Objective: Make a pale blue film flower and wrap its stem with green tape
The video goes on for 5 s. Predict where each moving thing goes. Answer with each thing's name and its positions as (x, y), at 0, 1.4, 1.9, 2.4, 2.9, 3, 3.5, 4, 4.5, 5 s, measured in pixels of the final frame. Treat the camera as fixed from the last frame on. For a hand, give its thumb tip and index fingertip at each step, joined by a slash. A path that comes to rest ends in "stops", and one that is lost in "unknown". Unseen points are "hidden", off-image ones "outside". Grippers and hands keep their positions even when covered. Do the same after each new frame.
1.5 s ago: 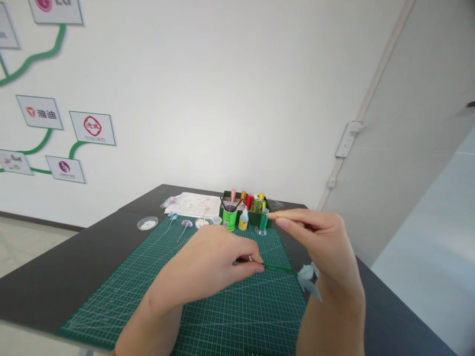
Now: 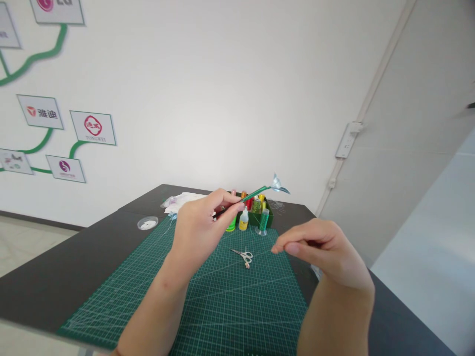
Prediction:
pale blue film flower with green stem: (255, 193) (286, 263) (255, 185) (264, 190) (261, 187) (263, 188) (275, 196) (269, 207) (274, 270) (278, 274)
left hand: (238, 205)/(240, 206) (259, 262)/(257, 262) (236, 204)/(243, 194) (247, 207)/(253, 201) (249, 204)/(253, 198) (250, 205)/(255, 198) (259, 211)/(263, 206) (254, 215)/(253, 220) (254, 266)/(254, 271) (253, 269)/(255, 277)
right hand: (278, 245)/(268, 253) (268, 211)/(254, 209) (277, 224)/(267, 234) (304, 192)/(299, 192) (294, 195)/(290, 184) (287, 197)/(282, 187) (268, 205)/(262, 206) (262, 219)/(258, 226) (280, 216)/(276, 214) (272, 205)/(266, 206)

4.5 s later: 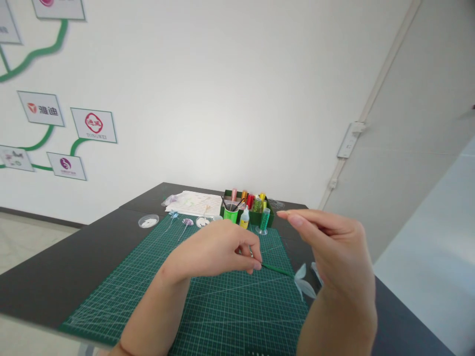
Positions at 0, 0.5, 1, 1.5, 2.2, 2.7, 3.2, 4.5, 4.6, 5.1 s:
pale blue film flower with green stem: (278, 270) (282, 275) (284, 271) (280, 235) (262, 190) (274, 221) (287, 268) (299, 255) (299, 254) (293, 245)
left hand: (257, 266)/(257, 271) (257, 269)/(258, 277) (262, 271)/(257, 273) (255, 239)/(256, 241) (248, 205)/(251, 199) (259, 227)/(259, 230) (265, 266)/(266, 269) (267, 257)/(267, 260) (266, 255)/(267, 260) (261, 251)/(268, 237)
right hand: (285, 216)/(281, 214) (276, 204)/(270, 205) (269, 205)/(264, 207) (260, 224)/(256, 230) (275, 252)/(273, 262) (317, 281)/(302, 279) (289, 227)/(285, 223) (257, 220)/(250, 219) (253, 220)/(246, 217) (255, 214)/(250, 212)

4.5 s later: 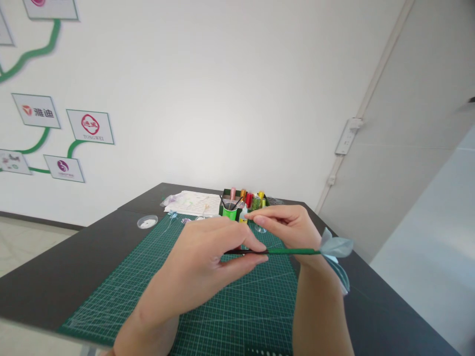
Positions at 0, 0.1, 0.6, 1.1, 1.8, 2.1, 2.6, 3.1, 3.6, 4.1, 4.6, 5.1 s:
pale blue film flower with green stem: (288, 251) (288, 250) (281, 241) (279, 252) (269, 220) (255, 191) (269, 197) (207, 156) (201, 153) (213, 160) (251, 187) (260, 191)
left hand: (257, 253)/(257, 257) (256, 252)/(257, 256) (251, 248)/(257, 233) (252, 256)/(258, 245) (243, 232)/(247, 228) (241, 209)/(243, 205) (255, 212)/(257, 209) (204, 176)/(202, 169) (201, 172)/(197, 167) (209, 178)/(207, 173) (241, 201)/(242, 197) (249, 204)/(252, 200)
right hand: (250, 217)/(243, 216) (246, 217)/(239, 215) (247, 211)/(242, 209) (269, 203)/(266, 197) (263, 216)/(260, 219) (280, 190)/(276, 201) (262, 208)/(254, 197) (296, 213)/(292, 220) (263, 188)/(255, 194) (210, 219)/(211, 229) (261, 194)/(252, 187) (257, 210)/(245, 203)

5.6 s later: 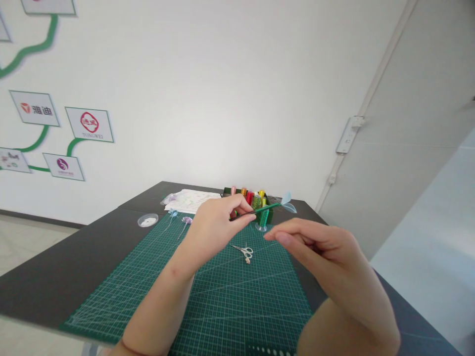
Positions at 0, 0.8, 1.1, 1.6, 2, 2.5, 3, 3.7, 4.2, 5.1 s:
pale blue film flower with green stem: (266, 208) (293, 275) (297, 269) (282, 215) (295, 257) (300, 273) (293, 255) (259, 213) (285, 283) (283, 259)
left hand: (252, 215)/(251, 215) (267, 268)/(264, 272) (268, 264)/(265, 265) (255, 225)/(255, 223) (267, 255)/(263, 254) (270, 266)/(266, 266) (260, 253)/(262, 253) (241, 221)/(242, 224) (261, 276)/(258, 278) (254, 263)/(251, 261)
right hand: (275, 231)/(261, 239) (285, 218)/(277, 219) (275, 214)/(268, 217) (272, 218)/(265, 222) (284, 205)/(277, 204) (295, 206)/(286, 207) (265, 238)/(258, 242) (311, 317)/(282, 310) (290, 216)/(287, 215) (257, 220)/(251, 224)

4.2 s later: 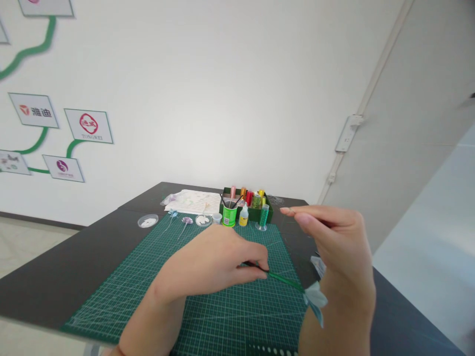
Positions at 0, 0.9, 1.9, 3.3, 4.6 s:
pale blue film flower with green stem: (284, 280) (281, 256) (250, 181) (272, 188) (275, 189)
left hand: (260, 273)/(257, 275) (253, 260)/(250, 259) (238, 194)/(243, 188) (256, 205)/(253, 188) (256, 206)/(255, 209)
right hand: (288, 214)/(285, 213) (255, 219)/(250, 223) (283, 217)/(276, 217) (260, 193)/(258, 199) (258, 199)/(255, 202)

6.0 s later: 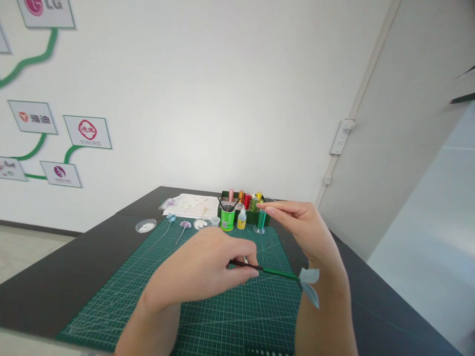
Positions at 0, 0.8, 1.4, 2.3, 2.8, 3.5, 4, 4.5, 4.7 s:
pale blue film flower with green stem: (278, 273) (236, 190) (243, 192) (248, 220) (260, 252) (261, 254) (241, 207) (235, 187) (235, 186)
left hand: (250, 270)/(250, 277) (221, 205)/(228, 200) (230, 205)/(237, 203) (238, 223)/(241, 229) (241, 252)/(246, 260) (240, 256)/(239, 264) (222, 219)/(223, 217) (225, 198)/(225, 195) (224, 198)/(225, 198)
right hand: (263, 208)/(257, 205) (245, 227)/(240, 232) (258, 197)/(253, 196) (251, 226)/(237, 231) (266, 212)/(252, 212) (249, 204)/(240, 209) (240, 212)/(231, 220) unknown

